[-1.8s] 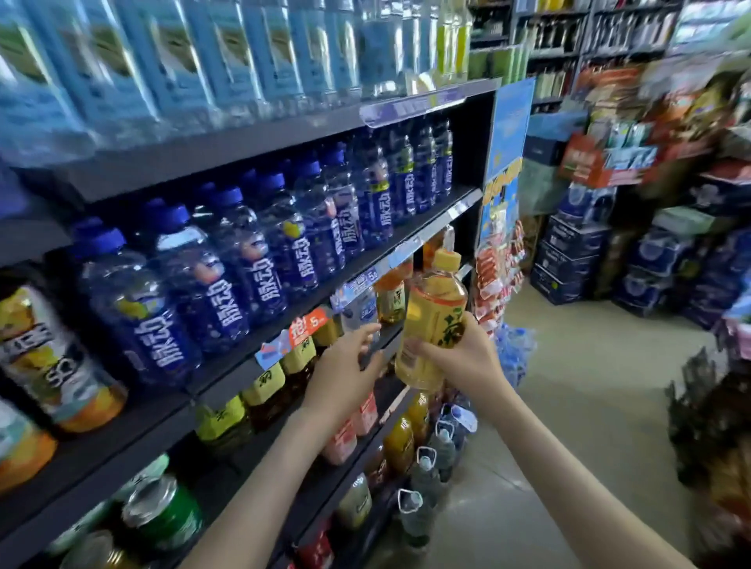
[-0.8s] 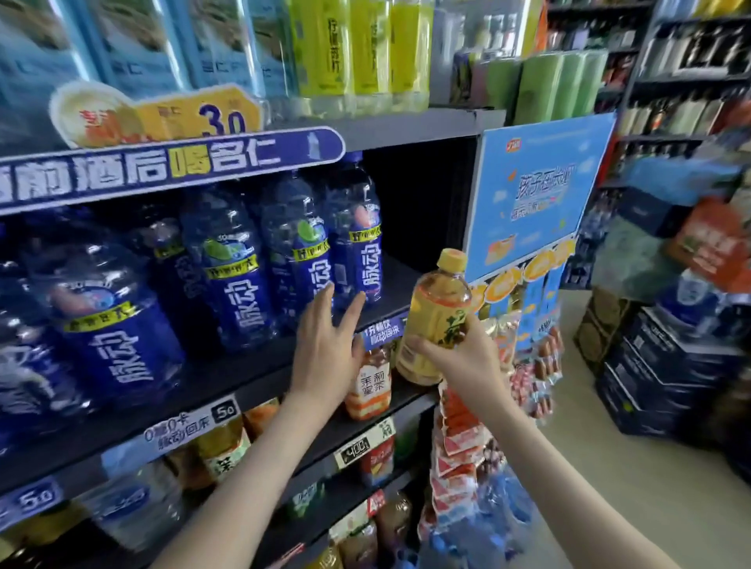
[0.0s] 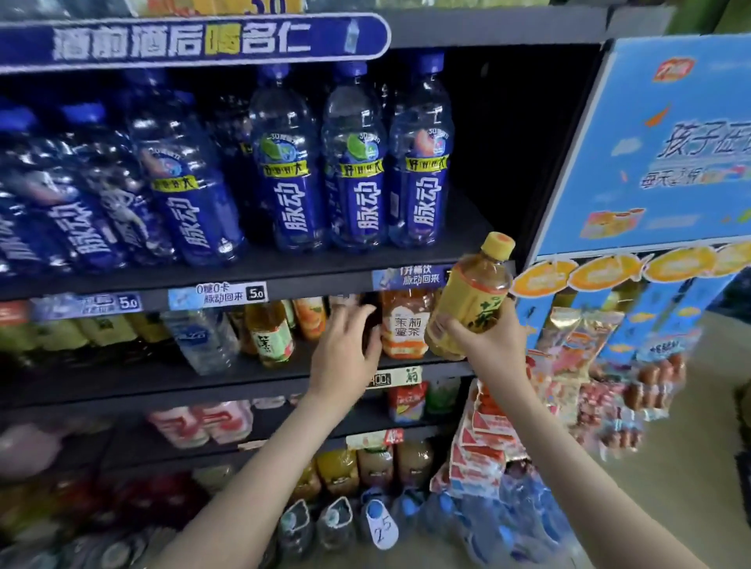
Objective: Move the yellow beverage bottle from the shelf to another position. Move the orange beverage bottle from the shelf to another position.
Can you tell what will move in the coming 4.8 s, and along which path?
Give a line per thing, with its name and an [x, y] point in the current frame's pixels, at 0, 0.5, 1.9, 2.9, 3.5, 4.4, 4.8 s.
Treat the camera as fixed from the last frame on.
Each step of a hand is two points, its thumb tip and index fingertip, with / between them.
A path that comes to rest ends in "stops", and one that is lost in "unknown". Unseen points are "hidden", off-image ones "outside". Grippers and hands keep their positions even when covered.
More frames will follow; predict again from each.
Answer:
yellow tea bottle with yellow cap: [472, 298] [456, 345] [404, 302] [404, 302] [404, 302] [404, 302] hidden
large orange honey jasmine tea bottle: [406, 323] [403, 296] [344, 365] [144, 559] [293, 412] [278, 413] [278, 413]
left hand: [375, 330]/[370, 309] [428, 337]/[380, 308] [371, 383]/[329, 358] outside/[88, 532] [272, 437]/[263, 404] [250, 453]/[248, 439] outside
right hand: [443, 316]/[474, 296] [434, 357]/[461, 345] [358, 356]/[368, 342] outside/[111, 534] [279, 435]/[295, 409] [276, 454]/[285, 435] [93, 542]/[110, 528]

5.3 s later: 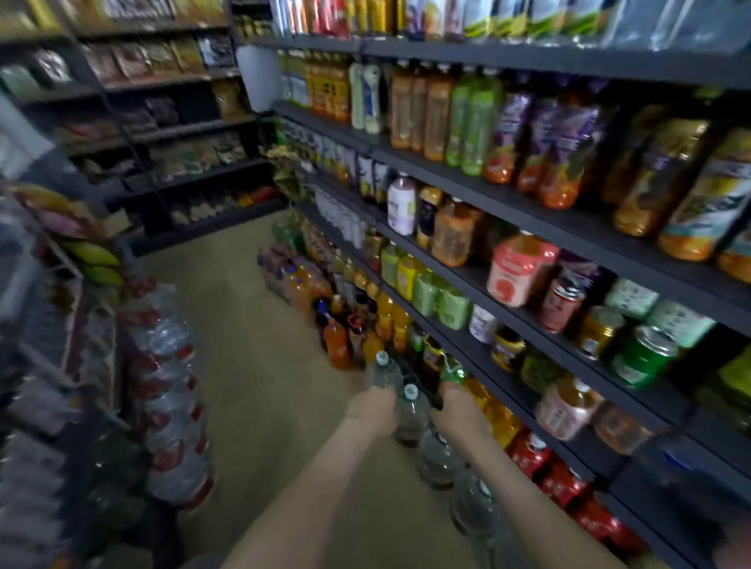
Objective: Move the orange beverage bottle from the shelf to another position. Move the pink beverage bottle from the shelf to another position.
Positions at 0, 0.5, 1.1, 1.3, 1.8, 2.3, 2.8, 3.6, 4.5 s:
pink yogurt drink bottle with white label: [402, 205] [402, 205] [402, 205] [402, 205] [405, 200] [373, 207] [366, 264] [452, 334] [455, 314]
left hand: [393, 405]/[390, 397] [290, 264]/[293, 265] [310, 197]/[313, 200] [332, 199]/[335, 202] [357, 207]/[363, 209] [349, 207]/[359, 207] [349, 239]/[355, 243] [412, 312]/[425, 289] [416, 301]/[427, 293]
right hand: [438, 409]/[442, 397] [331, 256]/[344, 243] [335, 203]/[352, 201] [357, 208]/[380, 210] [385, 192]/[415, 197] [356, 197]/[381, 202] [353, 248]/[374, 263] [434, 317]/[470, 338] [431, 315]/[455, 317]

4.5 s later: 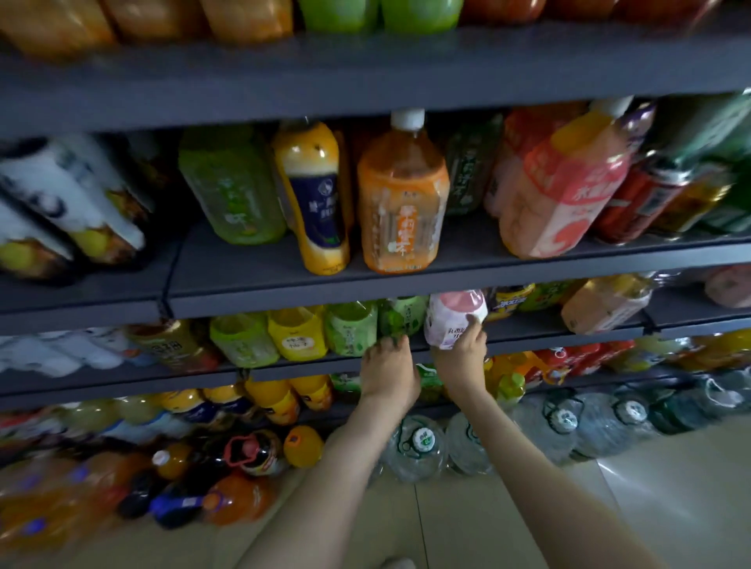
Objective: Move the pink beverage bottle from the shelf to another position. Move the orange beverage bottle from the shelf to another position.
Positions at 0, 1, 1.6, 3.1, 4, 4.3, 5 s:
slim orange drink bottle with navy label: [313, 197] [313, 197] [322, 216] outside outside outside hidden
left hand: [408, 360]/[399, 330] [315, 277]/[291, 255] [340, 251]/[303, 231] outside outside outside outside
right hand: [436, 352]/[464, 322] [345, 277]/[409, 247] [347, 252]/[365, 220] outside outside outside outside

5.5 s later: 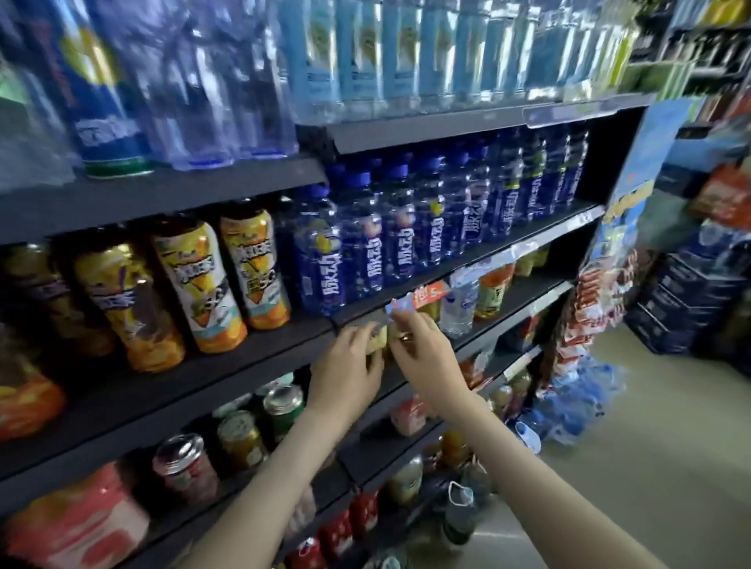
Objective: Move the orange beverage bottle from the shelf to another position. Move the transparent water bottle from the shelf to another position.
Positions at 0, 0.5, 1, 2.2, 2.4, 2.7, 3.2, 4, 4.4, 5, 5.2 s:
jasmine tea bottle with white cap and green label: [493, 291] [493, 291] [496, 289] [570, 296] [545, 295] [496, 287] stops
orange iced tea bottle with yellow cap: hidden [476, 292] [476, 292] [476, 292] [476, 292] [476, 292] [476, 292] [481, 289] [540, 306] [490, 356] [406, 400]
left hand: [378, 345]/[375, 315] [522, 348]/[507, 328] [497, 317]/[484, 306] [608, 321]/[580, 303] [553, 320]/[524, 312] [490, 328]/[465, 323] [479, 314]/[455, 311] [473, 314]/[444, 314] [548, 352]/[523, 328] [505, 407]/[485, 385] [422, 479]/[372, 452]
right hand: [392, 338]/[391, 315] [550, 338]/[543, 322] [497, 301]/[506, 295] [584, 312]/[580, 302] [553, 305]/[555, 295] [502, 295]/[504, 283] [494, 299]/[508, 279] [478, 309]/[481, 296] [537, 343]/[542, 336] [484, 394]/[475, 387] [409, 454]/[410, 440]

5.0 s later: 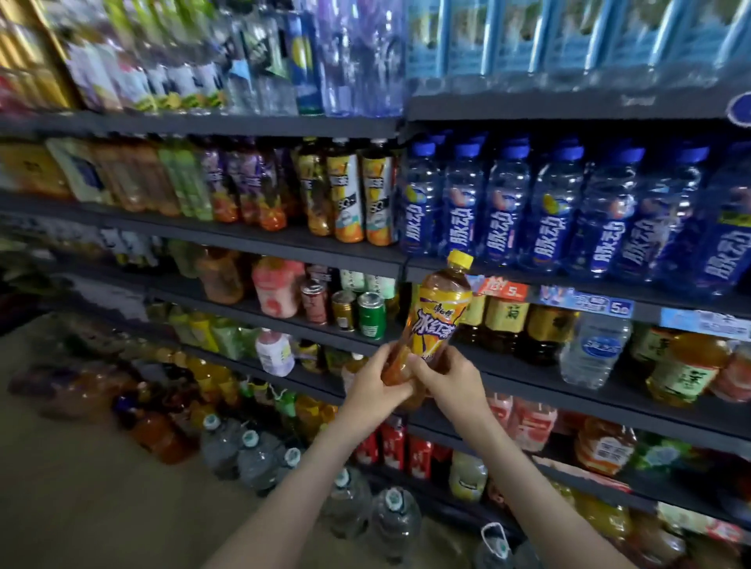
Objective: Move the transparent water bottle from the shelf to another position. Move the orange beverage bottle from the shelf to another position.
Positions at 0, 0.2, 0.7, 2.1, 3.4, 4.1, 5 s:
jasmine tea bottle with white cap and green label: [688, 368] [688, 368] [688, 368] [688, 368] [688, 368] [629, 346] [612, 339]
orange iced tea bottle with yellow cap: [431, 328] [334, 290] [288, 205] [292, 188] stops
left hand: [420, 378]/[411, 345] [315, 340]/[311, 309] [240, 246]/[240, 222] [268, 237]/[275, 214] [578, 366]/[562, 344] [571, 364]/[553, 347] [586, 355]/[576, 339]
right hand: [412, 354]/[420, 351] [314, 318]/[324, 316] [268, 225]/[286, 220] [278, 229]/[294, 212] [651, 387]/[689, 397] [611, 360]/[644, 363] [603, 340]/[604, 336]

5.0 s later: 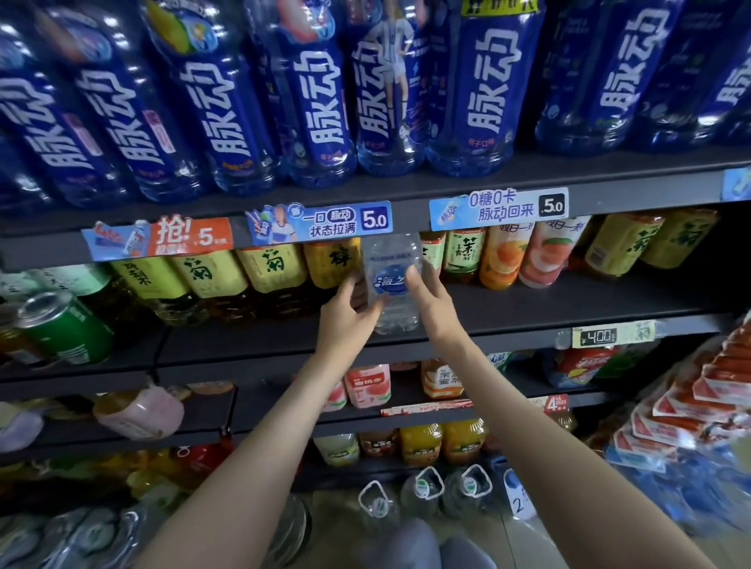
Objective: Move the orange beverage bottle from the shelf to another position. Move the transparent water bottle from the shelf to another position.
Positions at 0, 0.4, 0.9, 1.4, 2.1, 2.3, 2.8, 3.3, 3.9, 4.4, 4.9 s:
transparent water bottle with blue label: [394, 282] [413, 315] [257, 526] [109, 564] [232, 402] [248, 390] [233, 401] [233, 401] hidden hidden hidden
left hand: [386, 293]/[374, 272] [392, 349]/[387, 320] outside/[261, 471] outside/[131, 497] [211, 441]/[213, 416] [216, 434]/[217, 412] [134, 482]/[141, 464] outside outside outside outside
right hand: [397, 268]/[407, 257] [377, 330]/[431, 312] [241, 526]/[269, 483] [95, 554]/[217, 517] [231, 408]/[266, 400] [245, 392]/[286, 384] [205, 485]/[222, 474] outside outside outside outside

